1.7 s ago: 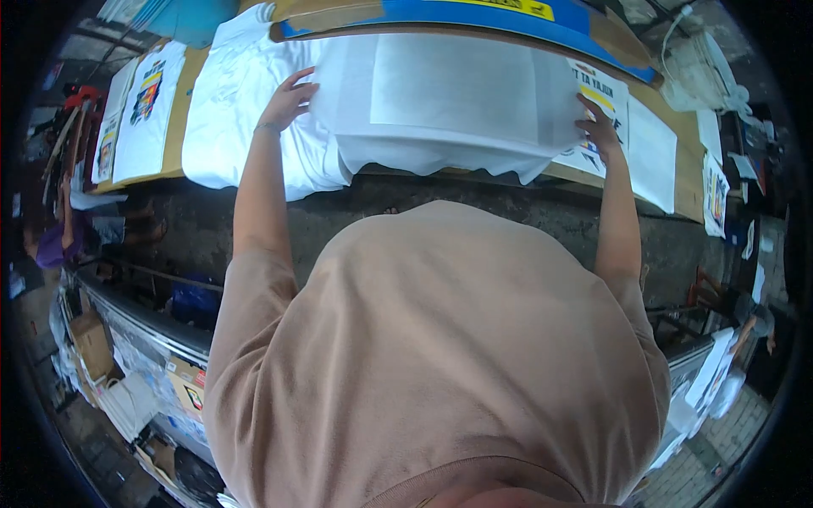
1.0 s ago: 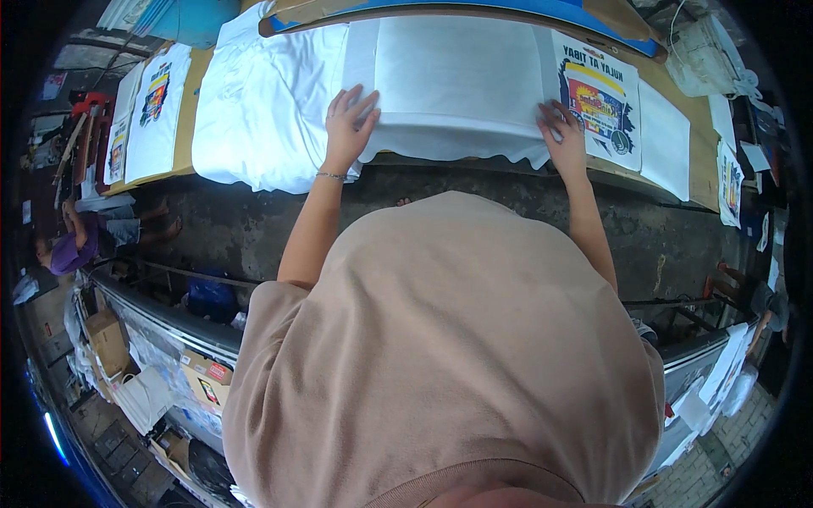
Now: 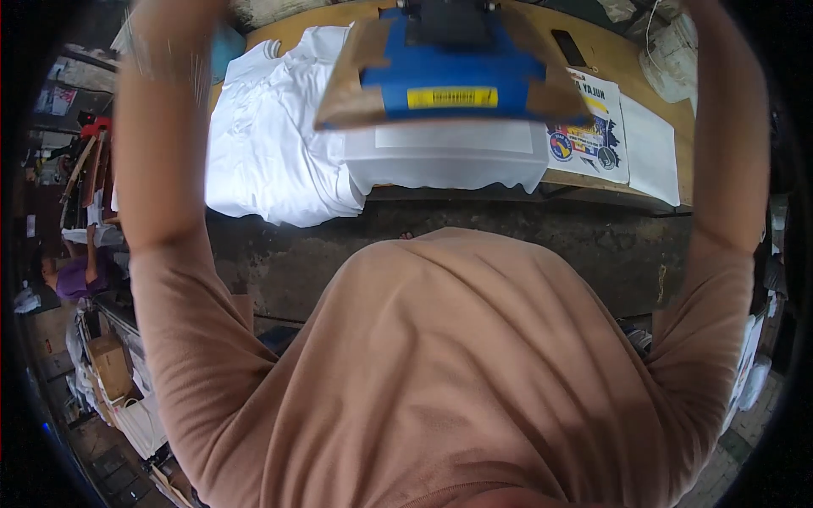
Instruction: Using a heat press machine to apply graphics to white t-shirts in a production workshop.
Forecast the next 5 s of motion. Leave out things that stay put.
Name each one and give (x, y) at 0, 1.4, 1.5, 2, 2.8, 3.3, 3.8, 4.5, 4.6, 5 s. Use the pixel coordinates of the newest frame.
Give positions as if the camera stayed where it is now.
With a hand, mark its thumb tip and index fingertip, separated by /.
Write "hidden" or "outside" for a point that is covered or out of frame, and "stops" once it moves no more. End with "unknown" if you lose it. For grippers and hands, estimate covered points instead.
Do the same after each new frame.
blue heat press upper platen with black lever: (451, 70) (409, 77) stops
plain white sleeveless shirt: (280, 146) (274, 156) (276, 156) (295, 164) (262, 191) (275, 184) (277, 186) (180, 175) (185, 142) (139, 161)
right hand: outside (407, 226)/(405, 222) (384, 216)/(381, 210) (388, 179)/(377, 180) (422, 197)/(425, 188) (399, 169)/(401, 160) (412, 169)/(413, 162) (393, 102)/(397, 78) (376, 47)/(380, 20) (396, 65)/(401, 22)

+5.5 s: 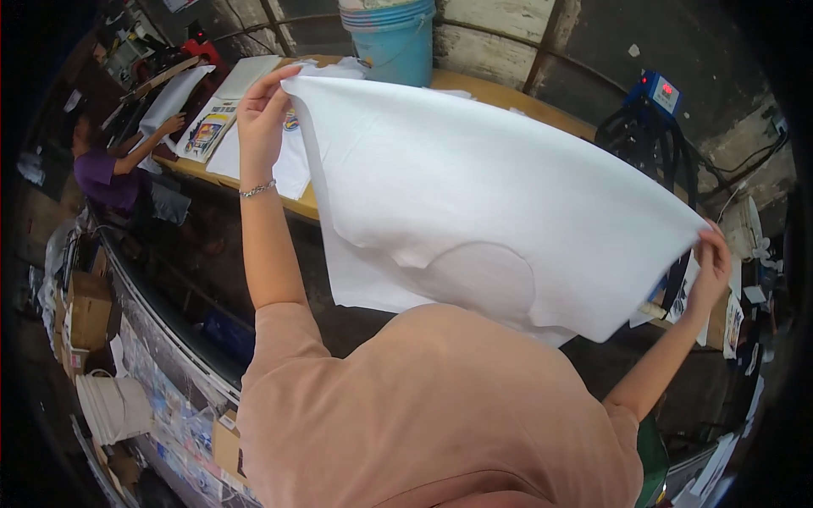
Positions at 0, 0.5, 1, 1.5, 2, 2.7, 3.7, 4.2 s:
blue heat press upper platen with black lever: (648, 165) (648, 165) (648, 165) (648, 165) (654, 239) (659, 250) (641, 228) (642, 228)
plain white sleeveless shirt: (476, 203) (466, 211) (501, 221) stops
left hand: (285, 89)/(293, 72) (376, 135)/(381, 131) (631, 281)/(634, 277) (644, 298)/(658, 272) (631, 302)/(624, 297) (641, 308)/(632, 298) (642, 262)/(624, 266) (646, 263)/(626, 263)
right hand: (704, 241)/(703, 232) (559, 208)/(557, 187) (587, 413)/(588, 412) (626, 486)/(624, 500) (623, 480)/(618, 491) unknown

